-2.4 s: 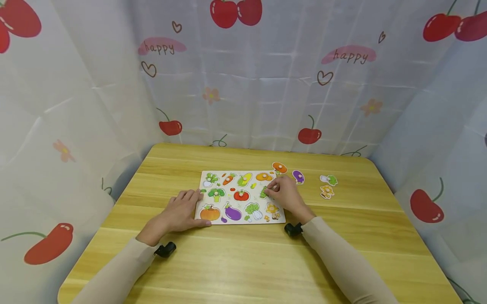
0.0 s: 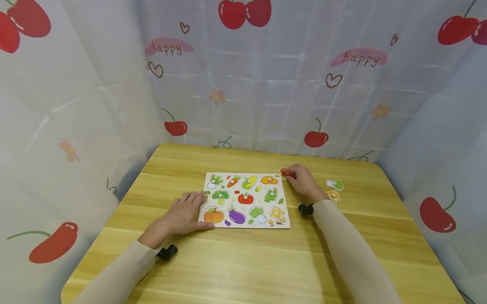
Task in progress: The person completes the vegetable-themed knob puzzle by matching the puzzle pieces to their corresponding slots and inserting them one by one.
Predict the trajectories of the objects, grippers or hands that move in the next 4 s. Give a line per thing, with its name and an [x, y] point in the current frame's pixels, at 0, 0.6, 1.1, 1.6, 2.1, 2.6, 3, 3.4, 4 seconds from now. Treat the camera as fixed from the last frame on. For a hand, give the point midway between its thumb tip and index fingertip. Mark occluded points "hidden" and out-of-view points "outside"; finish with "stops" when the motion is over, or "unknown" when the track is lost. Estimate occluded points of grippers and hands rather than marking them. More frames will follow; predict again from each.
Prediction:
orange pumpkin puzzle piece: [286, 172] [289, 176] [290, 174] [284, 177] [271, 188] [258, 197] [244, 204] [226, 214] [213, 217]
right hand: [286, 174] [290, 173] [293, 171] [286, 175] [272, 188] [260, 198] [245, 204] [227, 213] [215, 215]

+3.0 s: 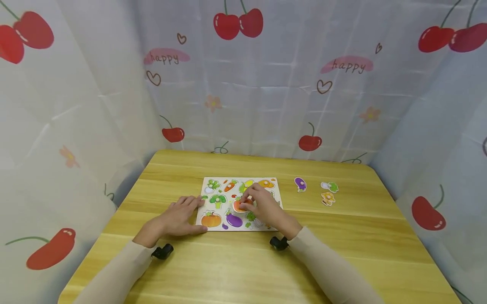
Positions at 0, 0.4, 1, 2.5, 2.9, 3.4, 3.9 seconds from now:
orange pumpkin puzzle piece: [240, 206] [223, 216] [211, 220] stops
right hand: [242, 206] [224, 215] [212, 218] [221, 216] [232, 207] [251, 196] [273, 186]

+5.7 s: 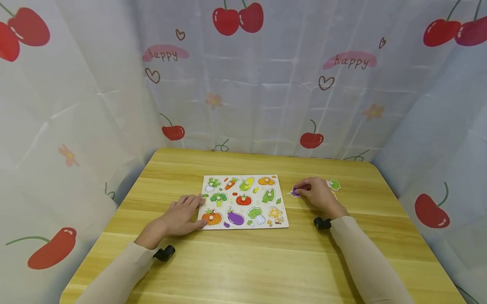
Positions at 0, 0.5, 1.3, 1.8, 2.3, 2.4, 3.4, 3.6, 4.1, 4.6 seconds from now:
purple eggplant puzzle piece: [296, 192] [294, 194] [291, 193] [288, 193] [282, 194] [280, 195] [257, 201] [253, 202] [245, 205] [240, 208]
right hand: [297, 189] [298, 193] [294, 195] [293, 194] [286, 196] [284, 196] [259, 204] [255, 206] [248, 208] [242, 211]

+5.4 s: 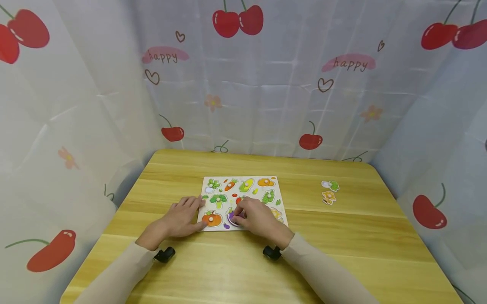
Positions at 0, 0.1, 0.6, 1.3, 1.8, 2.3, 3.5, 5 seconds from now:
right hand: [235, 219] [234, 219] [232, 219] [234, 218] [237, 217] [252, 209] [299, 193] [317, 187]

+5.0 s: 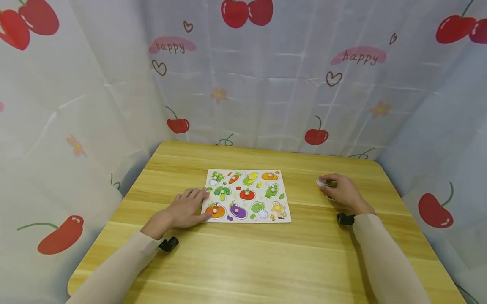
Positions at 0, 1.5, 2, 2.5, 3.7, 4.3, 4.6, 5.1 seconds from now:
green and white cabbage puzzle piece: [326, 182] [318, 180] [310, 182] [300, 184] [278, 196] [267, 203] [262, 207] [258, 209]
right hand: [322, 183] [321, 181] [314, 182] [304, 184] [281, 197] [270, 204] [265, 207] [262, 210]

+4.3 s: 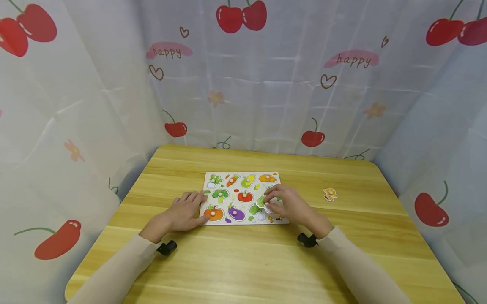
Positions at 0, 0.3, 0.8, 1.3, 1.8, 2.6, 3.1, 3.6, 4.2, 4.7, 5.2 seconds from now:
green and white cabbage puzzle piece: [265, 204] [260, 208] stops
right hand: [268, 205] [263, 208] [260, 211] [260, 212] [260, 212] [263, 210] [276, 204] [292, 199] [313, 191] [326, 190] [330, 192]

